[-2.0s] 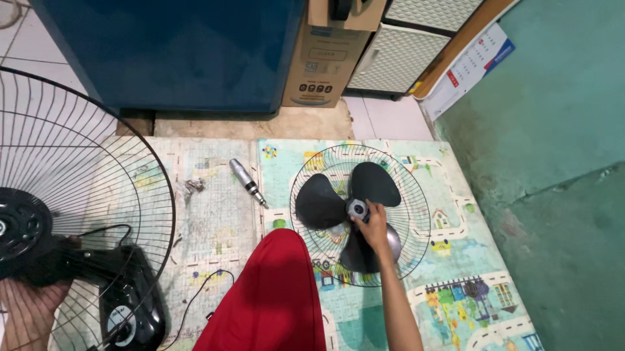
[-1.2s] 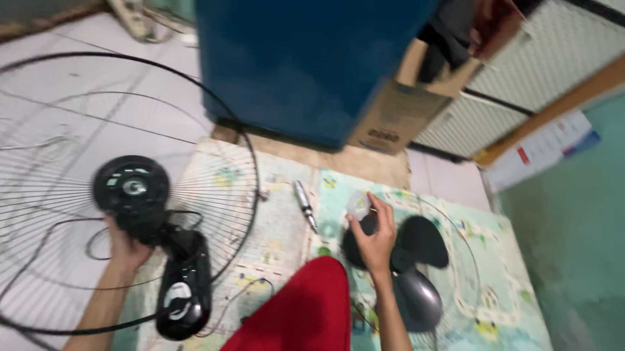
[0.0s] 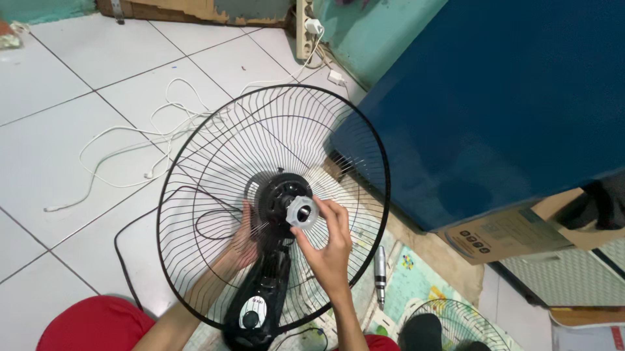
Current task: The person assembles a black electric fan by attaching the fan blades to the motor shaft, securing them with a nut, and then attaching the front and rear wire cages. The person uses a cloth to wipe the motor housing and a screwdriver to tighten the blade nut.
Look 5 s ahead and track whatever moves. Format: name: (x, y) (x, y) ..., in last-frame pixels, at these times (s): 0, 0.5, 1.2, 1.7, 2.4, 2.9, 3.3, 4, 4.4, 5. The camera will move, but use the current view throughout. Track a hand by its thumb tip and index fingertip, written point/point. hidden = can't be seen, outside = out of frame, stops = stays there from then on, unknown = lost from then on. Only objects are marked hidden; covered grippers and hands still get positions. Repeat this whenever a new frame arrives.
right hand: (294, 231)/(315, 198) (293, 226)/(310, 197) (287, 222)/(307, 195) (279, 215)/(305, 194) (289, 223)/(309, 193) (285, 240)/(308, 213) (292, 225)/(305, 189) (291, 232)/(318, 188) (286, 220)/(314, 194) (288, 224)/(323, 184)

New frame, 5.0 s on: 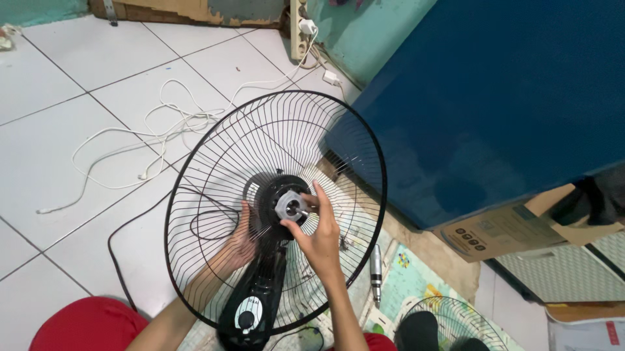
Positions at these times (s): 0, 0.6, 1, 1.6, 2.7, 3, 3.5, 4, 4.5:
right hand: (281, 221)/(314, 181) (287, 223)/(308, 182) (278, 228)/(305, 187) (284, 229)/(305, 186) (277, 214)/(298, 195) (279, 221)/(307, 194) (277, 225)/(307, 202) (282, 223)/(311, 202) (283, 215)/(307, 209)

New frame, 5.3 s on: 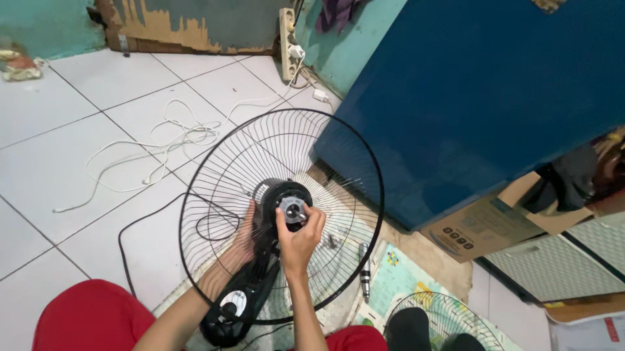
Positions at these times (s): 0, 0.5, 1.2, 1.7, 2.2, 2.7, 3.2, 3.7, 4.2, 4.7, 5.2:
black fan body with rear wire cage: (281, 213) (285, 212) (293, 219) (292, 220) (295, 223) (293, 224) (294, 226) (295, 219) stops
grey plastic lock nut: (293, 210) (297, 208) (303, 214) (299, 215) (304, 219) (301, 216) (302, 217) stops
left hand: (250, 201)/(282, 210) (236, 216)/(247, 212) (291, 222)/(300, 201) (292, 231)/(301, 206) (294, 230)/(305, 204) (223, 182)/(226, 174) (220, 200)/(219, 175) (217, 207)/(229, 191) (223, 212)/(233, 197) stops
right hand: (278, 208)/(303, 204) (283, 211)/(308, 206) (290, 218)/(313, 205) (302, 229)/(311, 205) (297, 234)/(310, 207) (295, 233)/(310, 205) (295, 232)/(311, 207) (293, 234)/(312, 204) (300, 232)/(316, 207) stops

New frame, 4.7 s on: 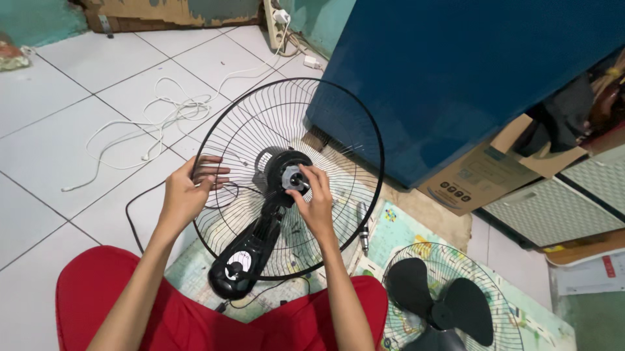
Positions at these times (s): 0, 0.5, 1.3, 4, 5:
black three-blade fan propeller: (441, 315) (441, 315) (441, 315) (466, 252) (348, 184)
left hand: (212, 175)/(220, 161) (212, 177)/(220, 162) (212, 176)/(220, 161) (207, 169)/(208, 164) (228, 179)/(226, 167)
right hand: (288, 190)/(302, 165) (288, 190)/(303, 166) (289, 189)/(304, 167) (438, 265)/(459, 238) (331, 214)/(346, 189)

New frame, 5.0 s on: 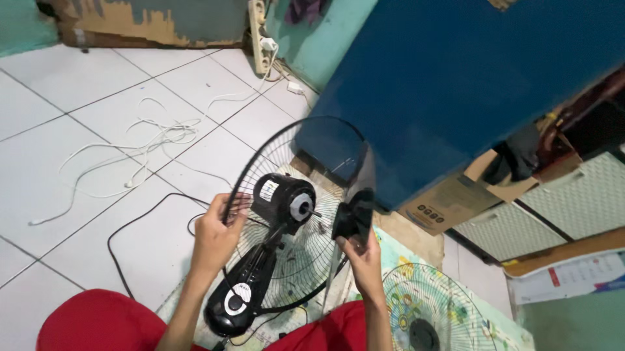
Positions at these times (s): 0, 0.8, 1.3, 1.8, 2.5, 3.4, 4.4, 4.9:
black fan body with rear wire cage: (290, 209) (279, 214) (272, 210) (272, 210) (271, 210) (284, 215) (319, 214) (317, 211)
black three-blade fan propeller: (357, 213) (352, 223) (346, 220) (351, 224) (347, 221) (332, 221) (342, 217) (336, 215)
left hand: (245, 209)/(242, 197) (280, 231)/(269, 209) (284, 230)/(267, 210) (286, 231)/(269, 212) (286, 230)/(268, 212) (259, 211)/(259, 200) (251, 195)/(258, 190) (250, 194)/(260, 191)
right hand: (338, 239)/(350, 216) (350, 233)/(360, 215) (346, 227)/(348, 210) (353, 232)/(353, 215) (348, 228)/(351, 213) (329, 240)/(333, 214) (338, 243)/(354, 206) (322, 221)/(349, 213)

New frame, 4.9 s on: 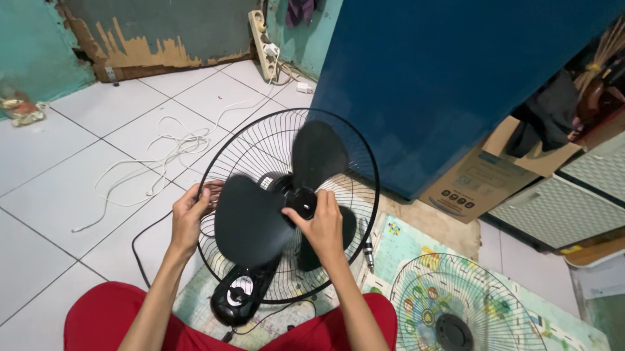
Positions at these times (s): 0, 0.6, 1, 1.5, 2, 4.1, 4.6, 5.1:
small translucent blade cap nut: hidden hidden hidden hidden (440, 336) (433, 314) (346, 221) (316, 208)
right hand: (285, 209)/(316, 199) (304, 214)/(306, 203) (301, 205)/(306, 205) (303, 214)/(302, 203) (303, 213)/(307, 209) (429, 315)/(434, 306) (357, 223)/(347, 215) (327, 212)/(324, 198)

